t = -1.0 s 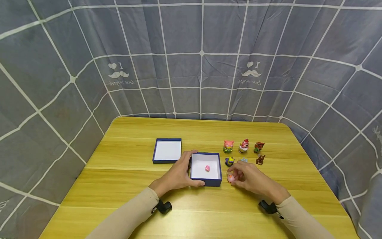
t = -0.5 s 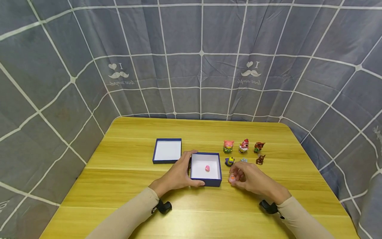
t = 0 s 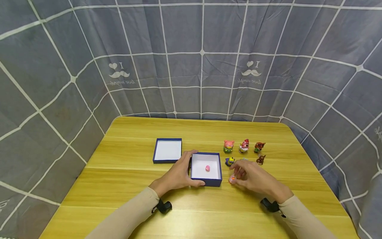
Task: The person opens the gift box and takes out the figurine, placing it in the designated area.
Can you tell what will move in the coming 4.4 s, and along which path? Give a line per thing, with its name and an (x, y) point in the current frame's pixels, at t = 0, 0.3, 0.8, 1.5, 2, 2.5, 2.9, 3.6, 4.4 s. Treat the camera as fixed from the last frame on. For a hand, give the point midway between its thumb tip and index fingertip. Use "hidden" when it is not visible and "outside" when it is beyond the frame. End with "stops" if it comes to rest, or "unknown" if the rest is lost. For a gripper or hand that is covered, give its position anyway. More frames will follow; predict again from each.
right hand: (230, 177) (229, 173) (220, 167) (206, 166) (202, 167) (202, 168) (202, 168) (202, 168) (204, 166)

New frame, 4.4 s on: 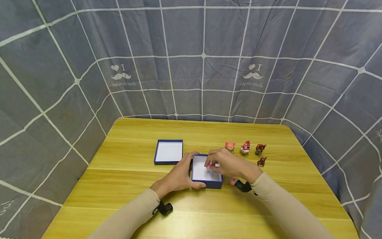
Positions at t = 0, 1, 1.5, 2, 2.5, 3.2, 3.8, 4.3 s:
tiny bright pink figurine: (209, 167) (218, 163) (222, 163) (230, 165) (237, 168) (243, 171) (247, 176) (249, 179)
right hand: (206, 169) (214, 166) (219, 166) (227, 167) (234, 169) (240, 173) (244, 178) (245, 181)

